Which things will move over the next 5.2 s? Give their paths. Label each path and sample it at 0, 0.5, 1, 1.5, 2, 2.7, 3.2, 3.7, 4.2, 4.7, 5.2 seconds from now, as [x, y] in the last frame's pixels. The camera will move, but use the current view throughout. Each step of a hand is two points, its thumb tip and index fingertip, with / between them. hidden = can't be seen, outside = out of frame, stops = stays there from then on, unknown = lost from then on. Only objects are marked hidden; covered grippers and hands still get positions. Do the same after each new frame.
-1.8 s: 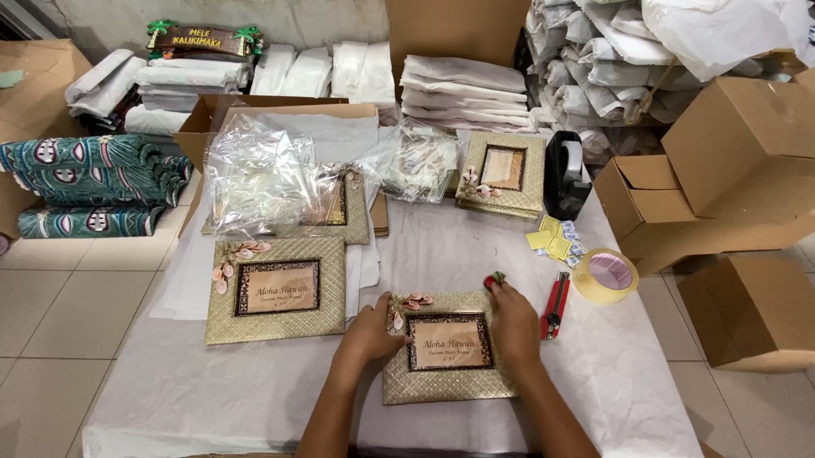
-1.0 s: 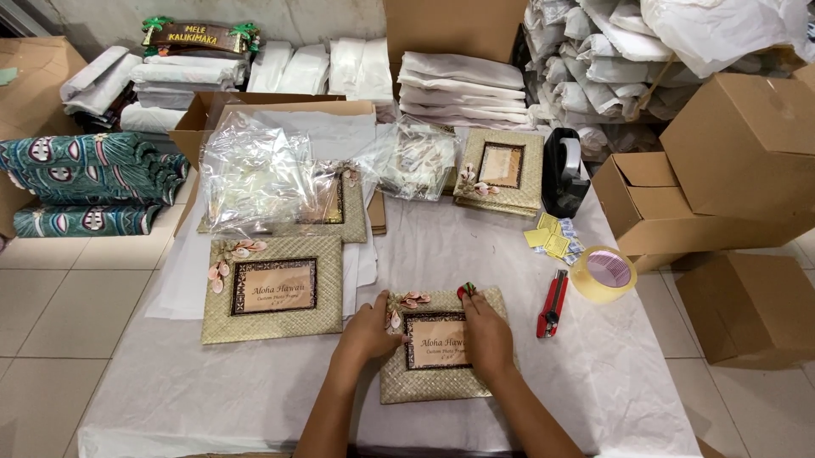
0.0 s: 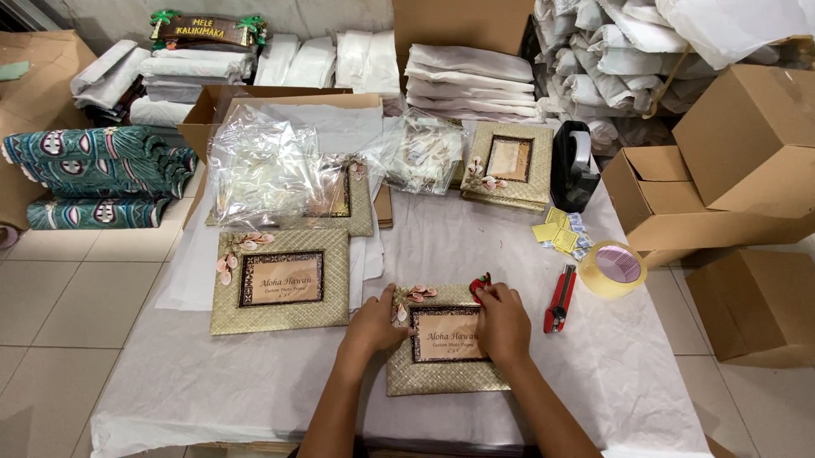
small red multicolored cloth: [480, 288] [463, 293] [493, 294] [469, 291] [461, 298] [475, 290] [457, 292] [477, 289] [454, 292] [476, 280] [472, 288]
right hand: [485, 307]/[476, 297] [471, 310]/[460, 302] [499, 301]/[493, 293] [470, 314]/[461, 297] [466, 319]/[456, 298] [480, 312]/[471, 292] [463, 314]/[451, 295] [484, 308]/[474, 291] [457, 312]/[449, 295] [485, 299]/[475, 282] [475, 314]/[468, 289]

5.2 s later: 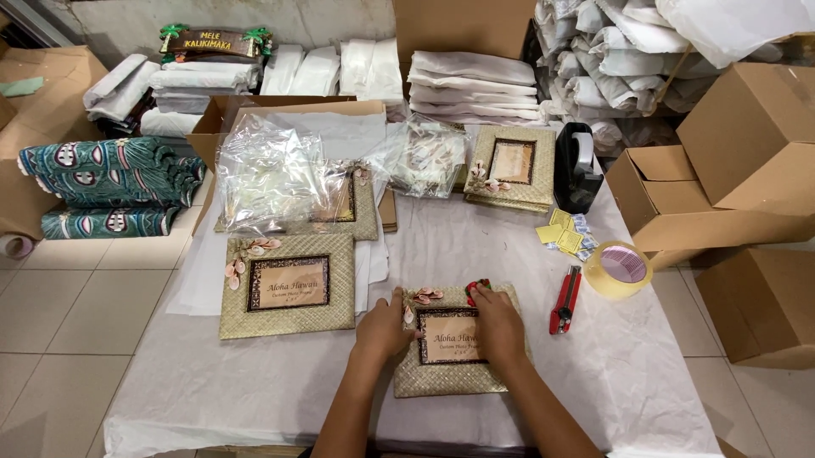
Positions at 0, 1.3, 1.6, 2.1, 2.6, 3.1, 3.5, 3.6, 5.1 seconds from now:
small red multicolored cloth: [476, 290] [455, 290] [458, 293] [495, 292] [461, 286] [474, 285] [497, 285] [487, 284] [468, 280]
right hand: [480, 316]/[472, 291] [461, 319]/[450, 292] [463, 314]/[455, 296] [499, 304]/[493, 297] [458, 313]/[446, 289] [468, 308]/[462, 290] [483, 304]/[482, 289] [479, 303]/[476, 285] [463, 315]/[459, 288]

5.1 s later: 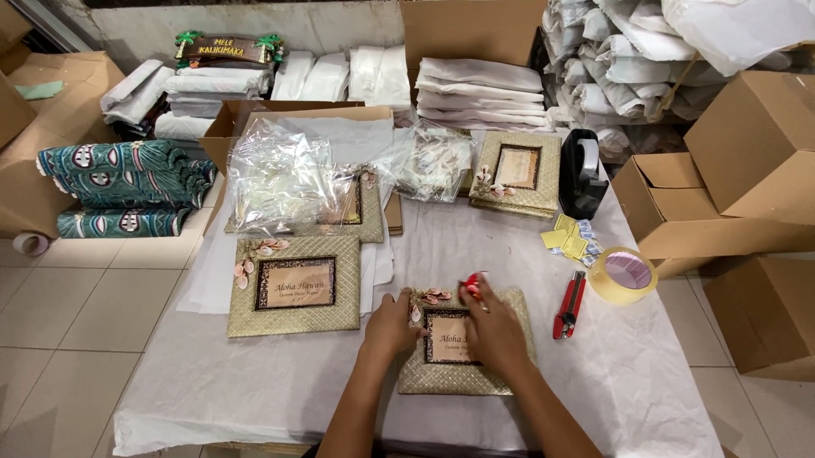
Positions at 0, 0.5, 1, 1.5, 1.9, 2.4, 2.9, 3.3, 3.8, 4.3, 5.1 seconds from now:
small red multicolored cloth: [472, 284] [468, 288] [494, 288] [510, 289] [460, 291] [491, 291] [511, 292] [465, 288] [504, 291] [459, 291] [509, 294]
right hand: [467, 319]/[463, 292] [478, 339]/[461, 294] [490, 339]/[486, 297] [497, 337]/[502, 293] [474, 351]/[456, 303] [492, 347]/[486, 300] [504, 349]/[506, 302] [477, 348]/[456, 301] [492, 351]/[493, 298] [465, 337]/[452, 299] [494, 350]/[506, 298]

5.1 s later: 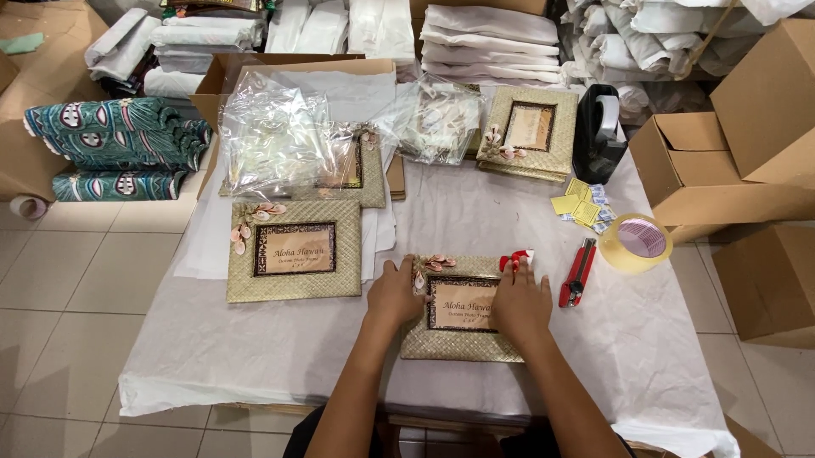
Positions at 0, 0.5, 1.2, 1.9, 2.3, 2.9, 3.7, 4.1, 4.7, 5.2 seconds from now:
woven Aloha Hawaii photo frame: [469, 307] [470, 307] [458, 286] [461, 286] [462, 284] [462, 287] stops
small red multicolored cloth: [514, 261] [522, 266] [511, 263] [515, 270] [512, 268] [523, 284] [521, 276] [515, 294] [524, 272] [512, 296]
left hand: [430, 299]/[408, 259] [428, 296]/[409, 259] [414, 282]/[394, 248] [416, 283]/[397, 248] [418, 277]/[401, 244] [420, 281]/[403, 246] [426, 281]/[407, 245] [425, 281]/[404, 252] [430, 282]/[404, 260] [425, 278]/[410, 242]
right hand: [497, 317]/[511, 265] [495, 321]/[518, 272] [515, 316]/[506, 276] [521, 270]/[524, 263] [504, 275]/[509, 262] [523, 298]/[520, 290] [519, 292]/[516, 283] [517, 309]/[512, 301] [525, 284]/[518, 276] [522, 309]/[511, 303]

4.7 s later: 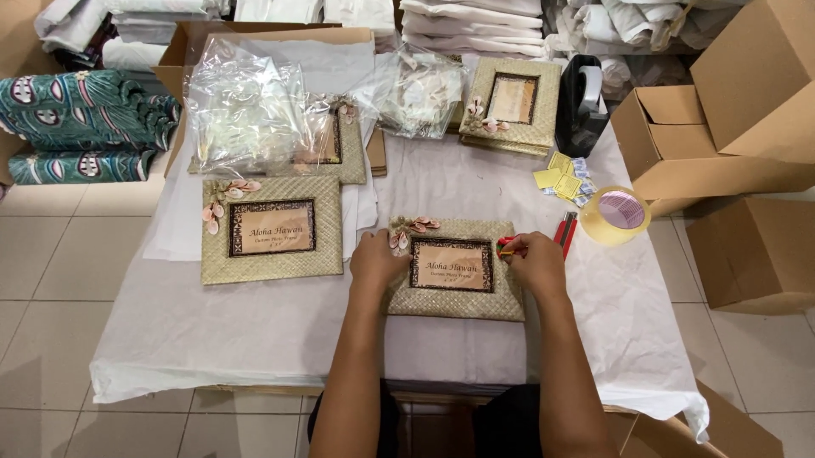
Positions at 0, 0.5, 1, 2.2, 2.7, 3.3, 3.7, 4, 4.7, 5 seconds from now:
small red multicolored cloth: [508, 247] [497, 270] [501, 241] [490, 268] [500, 248] [502, 255] [503, 246] [500, 256] [505, 242] [500, 225]
left hand: [415, 258]/[388, 237] [409, 255]/[394, 218] stops
right hand: [509, 259]/[503, 251] [507, 283]/[496, 278] [504, 249]/[499, 237] [499, 274]/[488, 269] [506, 261]/[495, 253] [511, 262]/[504, 253] [506, 254]/[499, 247] [502, 266]/[498, 259] [516, 248]/[509, 239] [498, 242]/[499, 220]

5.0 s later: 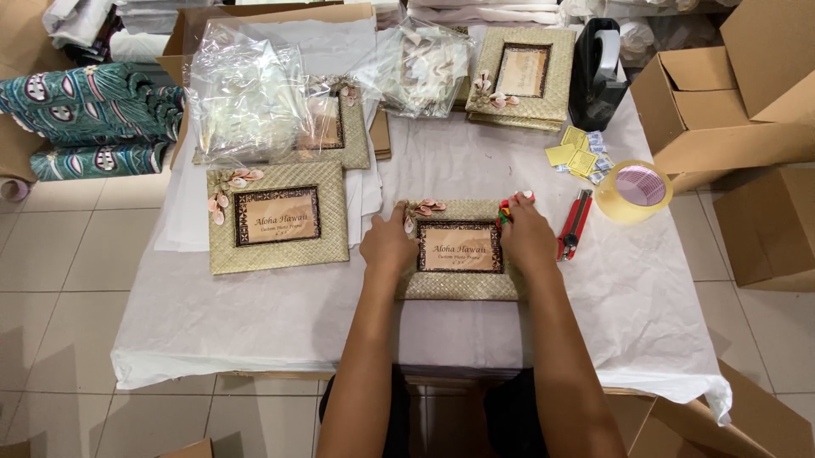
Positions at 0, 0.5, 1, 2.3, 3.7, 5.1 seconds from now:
small red multicolored cloth: [511, 207] [513, 215] [508, 238] [510, 229] [512, 270] [513, 260]
right hand: [508, 225]/[510, 202] [506, 236]/[510, 215] [517, 247]/[515, 235] [518, 243]/[516, 236] [528, 272]/[522, 268] [527, 267]/[522, 261]

